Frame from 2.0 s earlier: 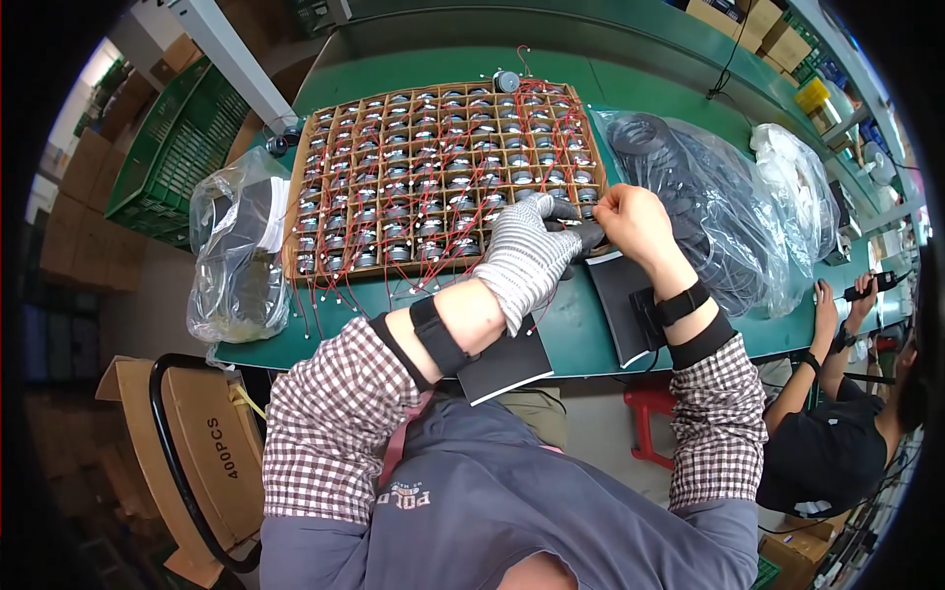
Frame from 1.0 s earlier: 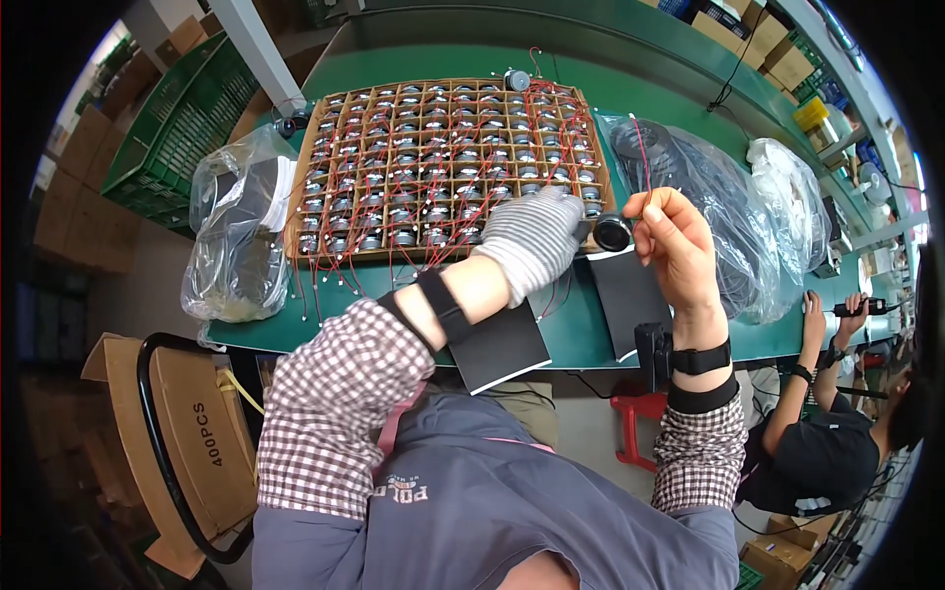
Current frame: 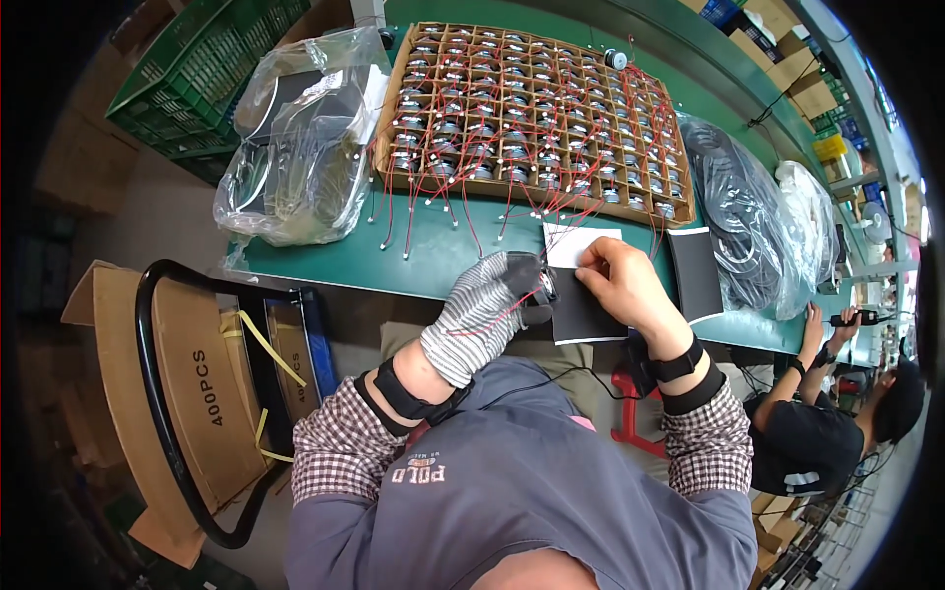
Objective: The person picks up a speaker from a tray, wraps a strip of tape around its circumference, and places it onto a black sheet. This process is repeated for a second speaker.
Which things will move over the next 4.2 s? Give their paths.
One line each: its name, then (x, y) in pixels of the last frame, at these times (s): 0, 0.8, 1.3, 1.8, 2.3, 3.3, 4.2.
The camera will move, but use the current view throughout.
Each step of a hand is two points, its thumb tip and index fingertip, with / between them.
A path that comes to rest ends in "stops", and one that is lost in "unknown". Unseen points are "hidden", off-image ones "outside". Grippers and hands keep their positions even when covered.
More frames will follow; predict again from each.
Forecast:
small round speaker with red wire: (543, 286) (553, 301) (556, 297) (571, 291) (561, 294) (557, 295) (528, 266)
black tape strip: (579, 270) (563, 274) (622, 274) (622, 295) (574, 293) (568, 290) (568, 275)
left hand: (533, 275)/(543, 269) (566, 318)/(556, 292) (568, 320)/(558, 291) (570, 283)/(566, 278) (550, 279)/(559, 280) (554, 284)/(557, 273) (538, 274)/(516, 237)
right hand: (585, 275)/(589, 266) (568, 276)/(573, 268) (637, 249)/(637, 252) (641, 283)/(645, 287) (581, 296)/(590, 302) (574, 299)/(585, 302) (584, 302)/(607, 311)

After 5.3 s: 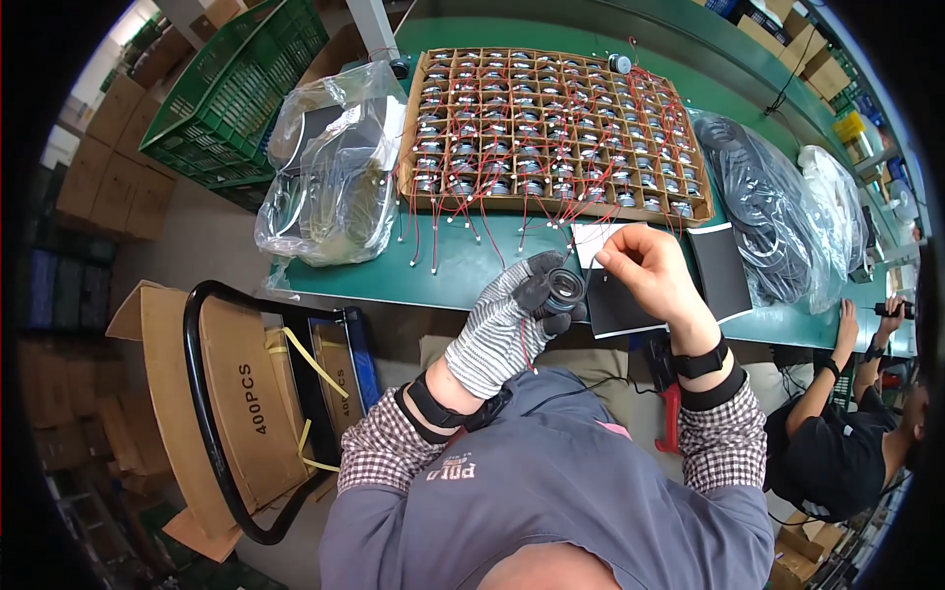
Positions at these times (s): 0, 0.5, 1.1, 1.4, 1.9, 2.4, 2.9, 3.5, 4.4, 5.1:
small round speaker with red wire: (561, 289) (549, 302) (564, 300) (582, 301) (568, 291) (570, 285) (656, 258) (695, 224) hidden hidden
small round speaker with red wire: (692, 189) (692, 189) (692, 189) (692, 189) (692, 189) (692, 189) (692, 189) (692, 189) (692, 189) (718, 200)
black tape strip: (588, 277) (536, 270) (558, 281) (582, 287) (579, 289) (577, 284) hidden hidden hidden hidden
left hand: (537, 278)/(554, 260) (530, 287)/(556, 269) (549, 286)/(572, 269) (569, 296)/(563, 259) (591, 312)/(555, 256) (598, 308)/(559, 258) (657, 264)/(649, 230) (700, 223)/(682, 208) (700, 215)/(688, 201) (684, 211)/(677, 202)
right hand: (599, 256)/(611, 264) (545, 274)/(557, 272) (578, 293)/(560, 280) (592, 280)/(577, 272) (592, 291)/(596, 301) (593, 294)/(595, 292) (683, 247)/(662, 219) (702, 222)/(708, 186) (695, 171)/(703, 180) (738, 168)/(731, 179)

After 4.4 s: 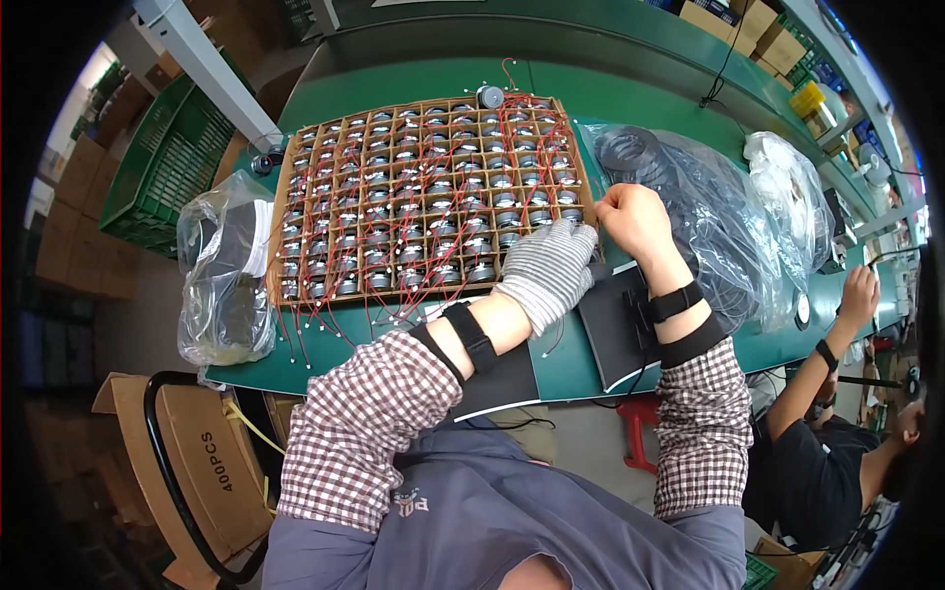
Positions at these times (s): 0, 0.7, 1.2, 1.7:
small round speaker with red wire: (571, 217) (575, 266) (427, 372) (438, 386)
left hand: (595, 262)/(580, 246) (550, 275)/(548, 261) (438, 351)/(446, 334) (437, 387)/(442, 363)
right hand: (595, 204)/(610, 211) (610, 214)/(604, 229) (438, 375)/(445, 368) (513, 356)/(522, 351)

